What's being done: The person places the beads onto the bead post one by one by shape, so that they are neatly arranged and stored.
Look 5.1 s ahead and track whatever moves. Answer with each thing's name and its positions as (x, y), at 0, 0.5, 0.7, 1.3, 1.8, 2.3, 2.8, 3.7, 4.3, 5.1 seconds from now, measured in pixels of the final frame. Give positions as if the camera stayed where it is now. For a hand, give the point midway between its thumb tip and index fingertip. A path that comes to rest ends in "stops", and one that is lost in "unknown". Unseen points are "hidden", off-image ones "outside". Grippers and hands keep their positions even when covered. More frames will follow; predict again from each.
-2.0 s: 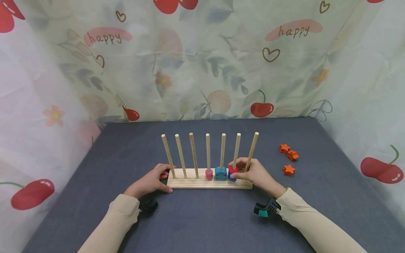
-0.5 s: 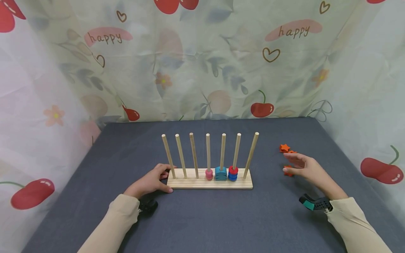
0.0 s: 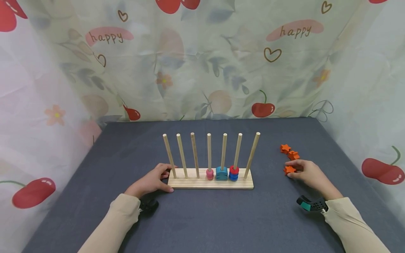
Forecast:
orange star bead: (290, 170) (286, 159) (282, 151) (276, 138) (271, 129) (263, 129) (258, 132) (251, 158) (247, 171) (246, 175)
right hand: (282, 168) (278, 156) (276, 150) (268, 137) (262, 129) (254, 129) (250, 133) (243, 158) (241, 171) (242, 174)

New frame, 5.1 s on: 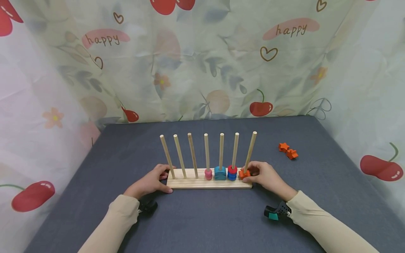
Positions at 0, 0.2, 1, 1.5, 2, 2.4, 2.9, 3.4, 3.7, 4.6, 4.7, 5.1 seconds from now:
orange star bead: (292, 154) (292, 154) (292, 154) (292, 154) (293, 153) (290, 140) (275, 124) (268, 122) (265, 125) (255, 133) (254, 135) (251, 149)
right hand: (241, 173) (241, 174) (275, 144) (285, 149) (287, 152) (284, 139) (270, 124) (265, 123) (263, 124) (252, 132) (252, 134) (249, 148)

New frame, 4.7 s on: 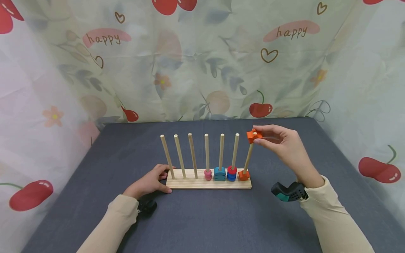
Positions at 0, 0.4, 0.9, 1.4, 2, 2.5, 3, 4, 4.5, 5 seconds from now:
orange star bead: (254, 136) (250, 150) (247, 163) (244, 171) stops
orange star bead: (283, 148) (283, 148) (283, 148) (283, 148) (283, 148) (283, 148) (283, 148) (281, 145) (274, 142) (267, 137)
right hand: (252, 134) (249, 149) (245, 163) (243, 168) (244, 166) (264, 146) (279, 145) (278, 144) (270, 141) (264, 136)

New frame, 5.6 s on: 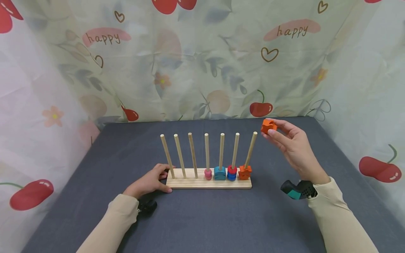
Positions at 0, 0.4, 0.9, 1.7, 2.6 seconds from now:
orange star bead: (269, 126) (261, 126) (255, 134) (248, 158) (246, 166)
right hand: (266, 126) (261, 125) (253, 134) (248, 158) (247, 164)

